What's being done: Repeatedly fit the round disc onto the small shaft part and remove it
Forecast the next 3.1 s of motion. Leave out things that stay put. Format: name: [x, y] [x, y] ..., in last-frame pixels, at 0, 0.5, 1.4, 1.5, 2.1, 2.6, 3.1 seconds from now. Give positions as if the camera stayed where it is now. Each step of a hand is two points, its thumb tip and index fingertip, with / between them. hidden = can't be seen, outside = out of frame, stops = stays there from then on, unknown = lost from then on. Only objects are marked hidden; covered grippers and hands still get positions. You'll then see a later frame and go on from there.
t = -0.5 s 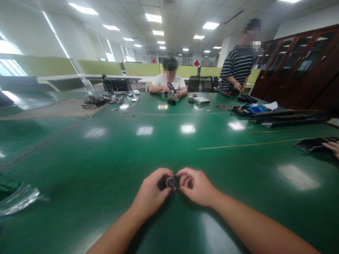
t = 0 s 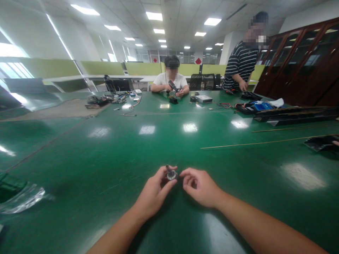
small shaft part with round metal collar: [171, 174] [170, 176] [174, 181] stops
left hand: [175, 180]/[176, 170] [172, 181]/[172, 173] [175, 186]/[180, 177] [175, 187]/[181, 177] [175, 187]/[178, 180] stops

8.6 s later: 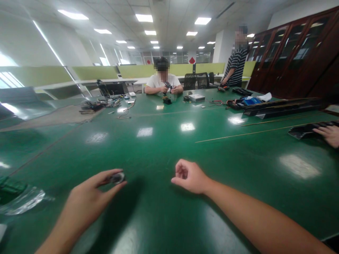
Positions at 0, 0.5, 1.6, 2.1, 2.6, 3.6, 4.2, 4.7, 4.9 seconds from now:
small shaft part with round metal collar: [118, 178] [173, 169] [174, 170] [174, 166] stops
left hand: [139, 177]/[135, 169] [175, 172]/[177, 165] [174, 173]/[176, 167] [175, 172]/[176, 163] [173, 169]/[176, 159] [174, 170]/[175, 163] stops
right hand: [173, 181]/[176, 175] [182, 177]/[181, 175] [175, 178]/[180, 175] [174, 174]/[179, 173] [175, 172]/[177, 163] [179, 171]/[177, 168] stops

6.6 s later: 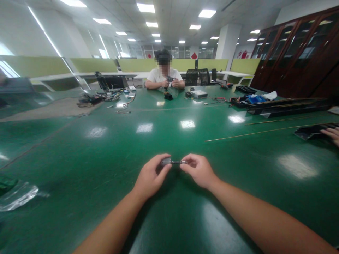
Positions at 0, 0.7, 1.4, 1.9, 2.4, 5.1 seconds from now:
small shaft part with round metal collar: [169, 162] [159, 156] [106, 174] hidden hidden [131, 167]
left hand: [170, 165]/[170, 157] [162, 159]/[159, 154] [126, 177]/[116, 157] unknown
right hand: [181, 166]/[181, 164] [187, 156]/[187, 160] [183, 157]/[184, 163] [182, 159]/[183, 164] [177, 168]/[177, 169] [174, 182]/[175, 178]

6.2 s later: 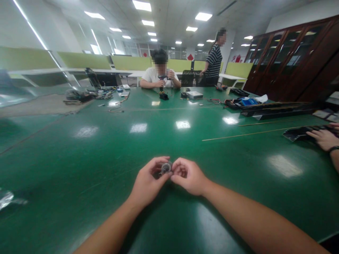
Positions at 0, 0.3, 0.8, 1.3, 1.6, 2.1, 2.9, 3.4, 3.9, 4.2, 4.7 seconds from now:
right hand: [171, 179]/[173, 173] [171, 179]/[173, 172] [173, 176]/[172, 170] [175, 174]/[174, 160] [175, 173]/[172, 164] [173, 172]/[172, 168] [174, 172]/[174, 170] [173, 172]/[174, 168] [173, 169]/[174, 167] [173, 169]/[174, 167] [175, 167]/[175, 165]

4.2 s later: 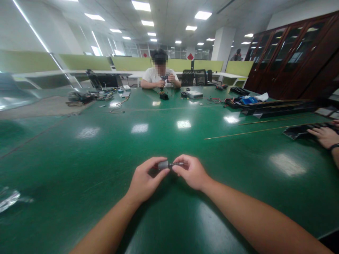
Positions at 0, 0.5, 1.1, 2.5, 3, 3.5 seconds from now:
small shaft part with round metal collar: [166, 165] [163, 163] [162, 163] [107, 175] [77, 205] outside
left hand: [168, 169]/[167, 161] [166, 168]/[165, 159] [165, 167]/[163, 158] [123, 175]/[107, 154] unknown
right hand: [173, 168]/[174, 166] [175, 166]/[175, 164] [176, 163]/[176, 163] [183, 150]/[181, 162] [183, 151]/[181, 164] [173, 163]/[175, 166]

